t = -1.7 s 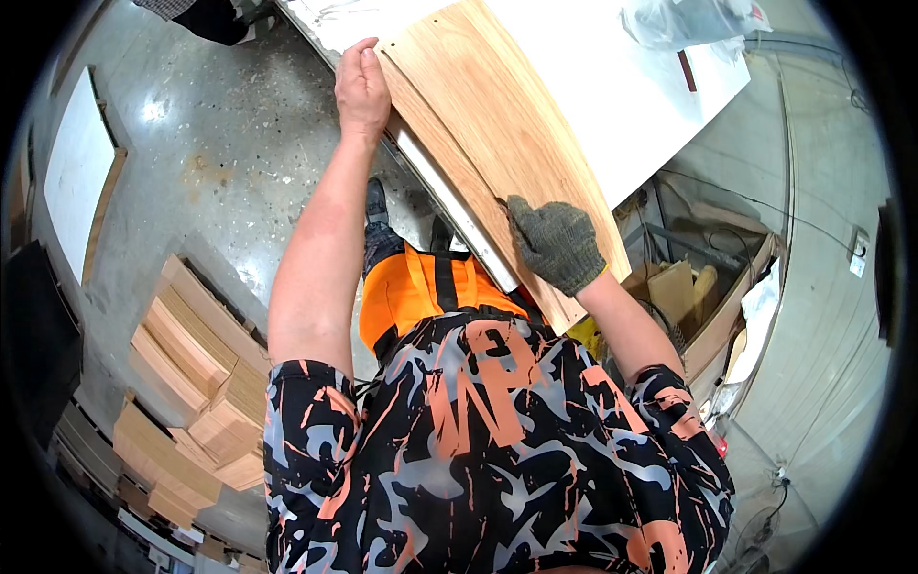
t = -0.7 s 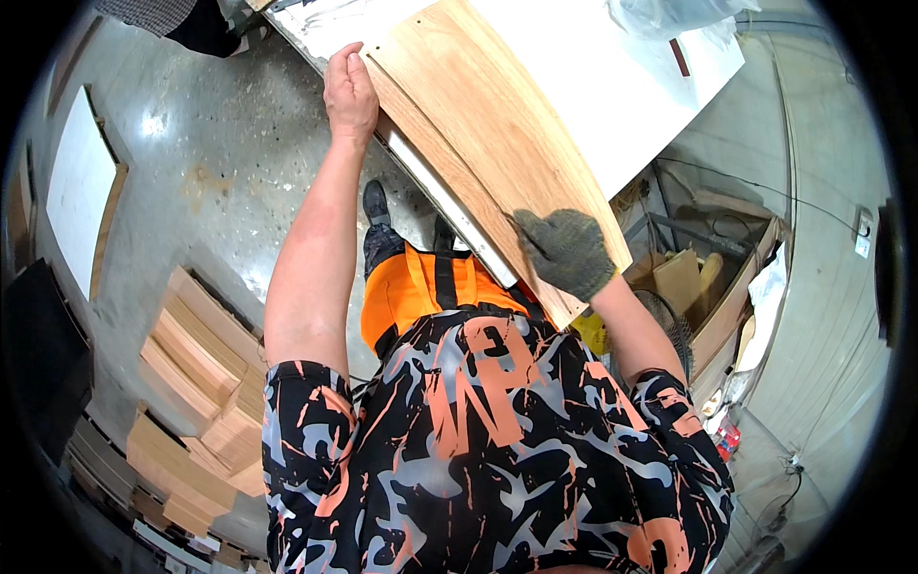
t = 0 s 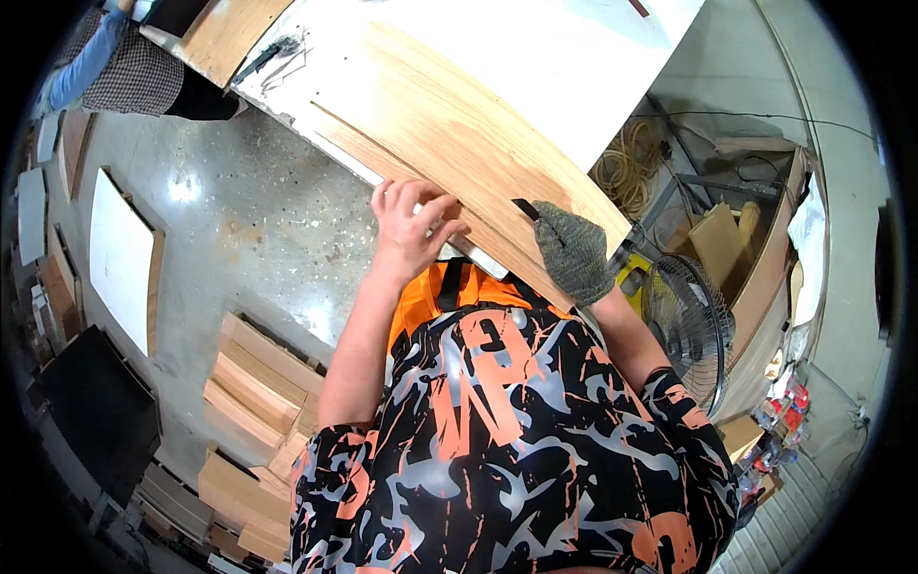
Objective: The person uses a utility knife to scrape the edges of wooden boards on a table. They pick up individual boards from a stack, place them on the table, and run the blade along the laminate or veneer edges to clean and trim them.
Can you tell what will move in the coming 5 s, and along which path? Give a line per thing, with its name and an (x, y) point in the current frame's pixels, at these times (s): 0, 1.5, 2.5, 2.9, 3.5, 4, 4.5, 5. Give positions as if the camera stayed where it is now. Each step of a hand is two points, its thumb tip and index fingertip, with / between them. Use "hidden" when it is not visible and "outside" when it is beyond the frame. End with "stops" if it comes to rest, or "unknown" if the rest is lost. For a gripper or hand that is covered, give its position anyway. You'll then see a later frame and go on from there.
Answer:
black utility knife blade: (528, 210) (539, 215) (487, 198) (481, 197) (523, 230) (504, 216) (542, 251) (514, 225)
left hand: (458, 226)/(451, 203) (418, 254)/(419, 247) (424, 98)/(404, 66) (423, 96)/(406, 65) (420, 98)/(398, 69) stops
right hand: (539, 228)/(537, 210) (549, 235)/(551, 217) (504, 217)/(497, 192) (500, 220)/(492, 194) (544, 251)/(537, 229) (524, 238)/(520, 215) (561, 271)/(556, 251) (536, 246)/(529, 222)

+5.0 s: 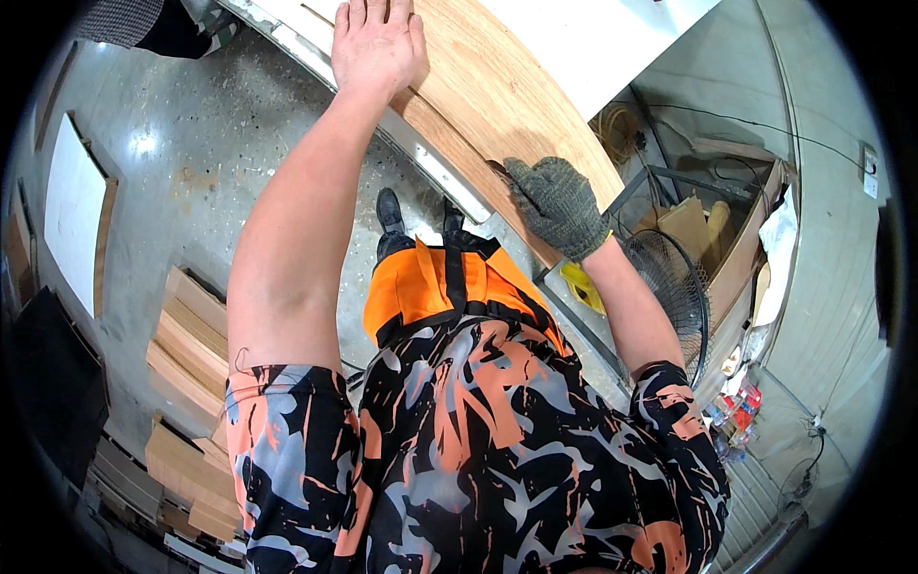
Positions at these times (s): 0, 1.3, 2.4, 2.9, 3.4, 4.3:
black utility knife blade: (498, 168) (501, 173) (503, 175) (506, 182) (499, 175) (524, 197)
right hand: (520, 193)/(515, 167) (522, 197)/(520, 173) (524, 200)/(522, 176) (526, 206)/(523, 183) (524, 201)/(518, 176) (544, 222)/(540, 196)

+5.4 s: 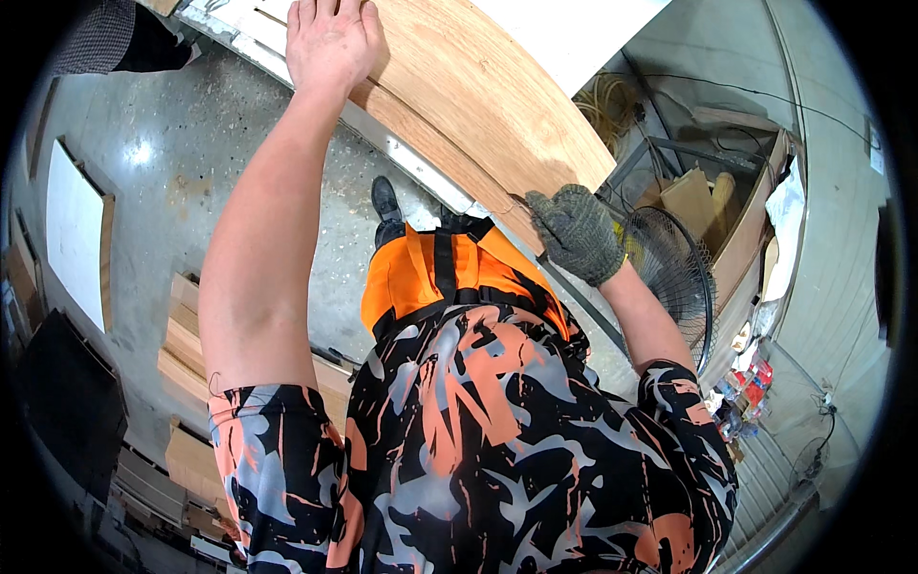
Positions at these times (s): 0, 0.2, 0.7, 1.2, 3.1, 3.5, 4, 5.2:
black utility knife blade: (519, 199) (517, 200) (538, 221) (533, 216) (559, 238) (540, 230) (520, 222) (595, 192)
right hand: (543, 227)/(537, 198) (540, 226)/(534, 196) (560, 246)/(551, 220) (548, 248)/(549, 214) (564, 254)/(567, 241) (580, 212)/(584, 207) (523, 251)/(523, 225) (587, 218)/(589, 205)

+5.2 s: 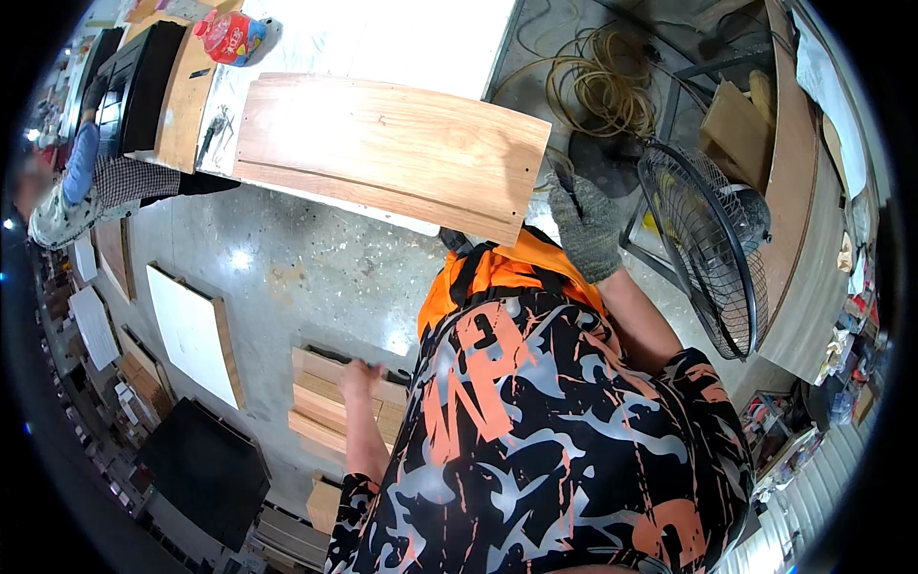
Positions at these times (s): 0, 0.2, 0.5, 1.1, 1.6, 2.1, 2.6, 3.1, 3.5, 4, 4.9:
black utility knife blade: (554, 165) (541, 173) (509, 189) (480, 208) (484, 209) (466, 211) (469, 205) (474, 199) (427, 195) (427, 197) (416, 194)
left hand: (374, 348)/(364, 353) (378, 288)/(367, 279) (391, 193)/(359, 172) (399, 179)/(362, 155) unknown
right hand: (555, 193)/(556, 180) (537, 195)/(538, 179) (521, 209)/(509, 181) (501, 219)/(506, 213) (510, 224)/(502, 206) (490, 226)/(486, 212) (491, 222)/(486, 207) (496, 212)/(492, 197) (453, 211)/(455, 194) (448, 216)/(450, 197) (434, 212)/(443, 194)

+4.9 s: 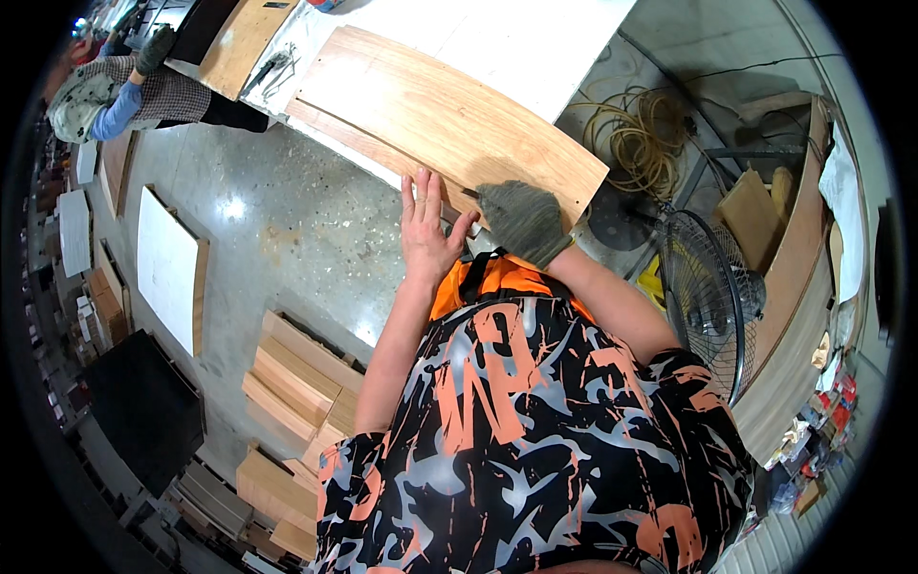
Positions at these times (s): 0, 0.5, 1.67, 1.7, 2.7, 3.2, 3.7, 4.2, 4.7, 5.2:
black utility knife blade: (470, 192) (477, 199) (480, 179) (480, 179) (525, 49) (501, 68) stops
right hand: (477, 215)/(489, 200) (477, 217)/(493, 204) (493, 203)/(491, 186) (495, 202)/(492, 184) (525, 62)/(528, 44) (568, 61)/(588, 47) (576, 191)/(591, 177) (560, 192)/(583, 175) (567, 190)/(583, 177) (584, 194)/(596, 186)

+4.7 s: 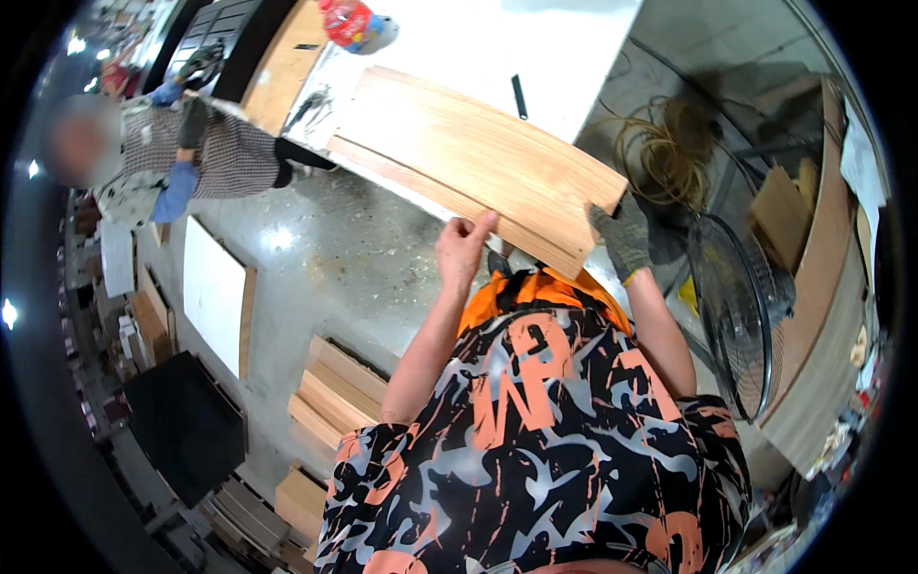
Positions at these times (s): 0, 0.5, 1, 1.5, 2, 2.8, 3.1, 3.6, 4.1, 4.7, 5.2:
grooved light wooden board: (475, 164) (481, 163) (498, 183) (503, 199) (370, 246) (397, 400) (379, 443) (383, 515) (409, 504) (423, 489) (355, 558)
left hand: (492, 214)/(475, 238) (518, 226)/(498, 250) (469, 207)/(459, 211) (458, 232)/(450, 211) (371, 314)/(351, 289) (397, 443)/(391, 437) (387, 465)/(387, 460) (405, 502)/(409, 497) (422, 500)/(432, 502) (439, 485)/(453, 483) (341, 536)/(331, 511)
right hand: (589, 206)/(604, 192) (608, 208)/(620, 199) (654, 241)/(663, 216) (674, 272)/(684, 240) (595, 213)/(593, 172) (451, 256)/(459, 259) (412, 357)/(408, 346) (391, 511)/(386, 498) (425, 460)/(426, 457) (441, 452)/(444, 441) (460, 415)/(461, 403)

